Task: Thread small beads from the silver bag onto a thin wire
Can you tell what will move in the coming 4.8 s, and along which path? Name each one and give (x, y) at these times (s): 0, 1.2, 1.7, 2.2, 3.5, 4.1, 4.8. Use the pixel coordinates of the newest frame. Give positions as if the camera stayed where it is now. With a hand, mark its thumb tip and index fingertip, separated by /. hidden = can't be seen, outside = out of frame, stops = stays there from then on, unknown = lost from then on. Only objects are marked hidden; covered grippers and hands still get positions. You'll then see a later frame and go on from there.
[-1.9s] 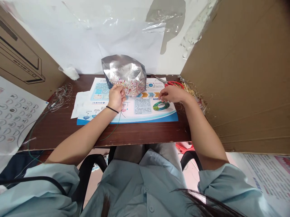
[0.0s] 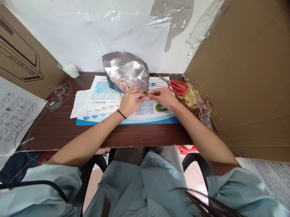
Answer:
thin beading wire: (146, 95) (145, 94) (145, 94) (144, 95) (145, 93) (149, 92) (164, 82)
left hand: (145, 98)/(146, 100) (145, 94)/(144, 97) (145, 96)/(144, 97) (146, 96)/(144, 99) (134, 85)/(135, 92) (144, 92)/(144, 96) (150, 94)/(156, 97)
right hand: (147, 97)/(148, 98) (148, 92)/(147, 94) (147, 94)/(145, 96) (146, 95)/(144, 97) (154, 96)/(152, 98) (151, 92)/(151, 94) (165, 79)/(164, 80)

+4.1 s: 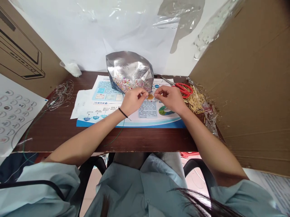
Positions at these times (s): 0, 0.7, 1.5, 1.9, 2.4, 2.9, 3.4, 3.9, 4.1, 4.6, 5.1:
thin beading wire: (153, 94) (169, 84) (167, 84) (167, 84) (167, 84) (157, 90) (148, 96) stops
left hand: (147, 94)/(147, 98) (154, 96)/(159, 99) (148, 97)/(152, 101) (149, 98)/(153, 100) (152, 101)/(151, 103) (151, 97)/(150, 100) (147, 97)/(146, 100) (148, 96)/(145, 101) stops
right hand: (155, 95)/(155, 96) (170, 81)/(168, 82) (169, 82)/(169, 82) (169, 82)/(169, 82) (169, 82)/(169, 82) (159, 89)/(158, 89) (151, 96)/(149, 98) (152, 97)/(149, 100) stops

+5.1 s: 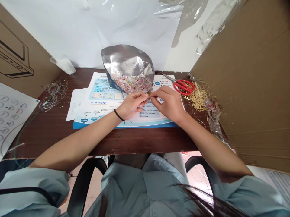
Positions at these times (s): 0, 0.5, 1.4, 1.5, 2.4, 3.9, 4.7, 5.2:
thin beading wire: (150, 95) (149, 96) (149, 95) (150, 95) (151, 94) (163, 94) stops
left hand: (151, 95)/(145, 101) (152, 96)/(146, 101) (145, 88)/(142, 95) (145, 86)/(142, 94) (148, 90)/(146, 97) (150, 93)/(152, 96) (157, 95)/(156, 98) (150, 96)/(151, 98)
right hand: (153, 95)/(150, 99) (152, 97)/(148, 99) (154, 98)/(154, 99) (154, 98)/(155, 99) (156, 93)/(154, 98) (164, 95)/(165, 97) stops

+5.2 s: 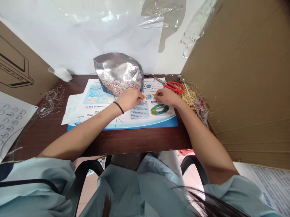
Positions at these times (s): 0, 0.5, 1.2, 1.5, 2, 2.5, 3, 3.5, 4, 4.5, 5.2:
thin beading wire: (154, 97) (153, 97) (152, 95) (145, 95) (142, 97) (143, 97) (143, 97) (142, 97) (141, 99) (139, 99) (141, 99)
left hand: (140, 99)/(142, 101) (148, 94)/(148, 98) (147, 97)/(148, 97) (142, 100)/(142, 99) (142, 97)/(144, 99) (143, 98)/(143, 100) (144, 99)/(143, 100) (143, 99)/(143, 102) (144, 99)/(141, 104) (131, 89)/(130, 96) (132, 90)/(130, 98)
right hand: (155, 98)/(156, 100) (156, 99)/(156, 100) (154, 96)/(154, 98) (147, 96)/(147, 98) (145, 98)/(144, 100) (146, 98)/(144, 99) (146, 96)/(144, 99) (145, 97)/(143, 100) (143, 100)/(141, 101) (148, 100)/(148, 100) (154, 105)/(151, 106)

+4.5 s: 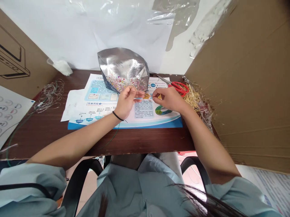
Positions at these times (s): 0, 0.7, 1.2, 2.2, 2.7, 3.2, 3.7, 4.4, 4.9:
thin beading wire: (145, 98) (147, 98) (149, 99) (147, 95) (153, 93) (150, 95) (146, 94) stops
left hand: (138, 87)/(136, 94) (138, 88)/(135, 96) (146, 94)/(142, 99) (141, 93)/(141, 96) (144, 99)/(146, 100) (148, 95)/(147, 98) (147, 93)/(143, 99) stops
right hand: (154, 99)/(153, 100) (159, 105)/(156, 105) (161, 103)/(155, 103) (152, 96)/(150, 97) (154, 93)/(154, 94) (151, 93)/(152, 94) (149, 94)/(148, 95) (150, 97)/(149, 100) (150, 97)/(148, 99)

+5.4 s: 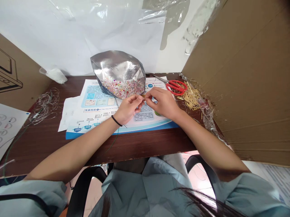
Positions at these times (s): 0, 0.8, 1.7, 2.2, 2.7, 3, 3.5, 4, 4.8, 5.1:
thin beading wire: (144, 98) (143, 98) (146, 101) (147, 100) (145, 101) (152, 96) (159, 92) (158, 93) stops
left hand: (146, 95)/(142, 102) (146, 97)/(143, 103) (142, 96)/(139, 103) (146, 103)/(143, 109) (147, 99)/(145, 105) (143, 93)/(142, 100) (152, 95)/(147, 99) (151, 94)/(149, 97) (124, 87)/(128, 86) (140, 99)/(142, 100)
right hand: (148, 99)/(146, 101) (145, 99)/(144, 101) (153, 104)/(151, 104) (152, 97)/(151, 101) (144, 106)/(146, 102) (155, 97)/(156, 99) (159, 93)/(161, 96) (159, 94)/(160, 96) (157, 96)/(158, 98) (156, 96)/(158, 98)

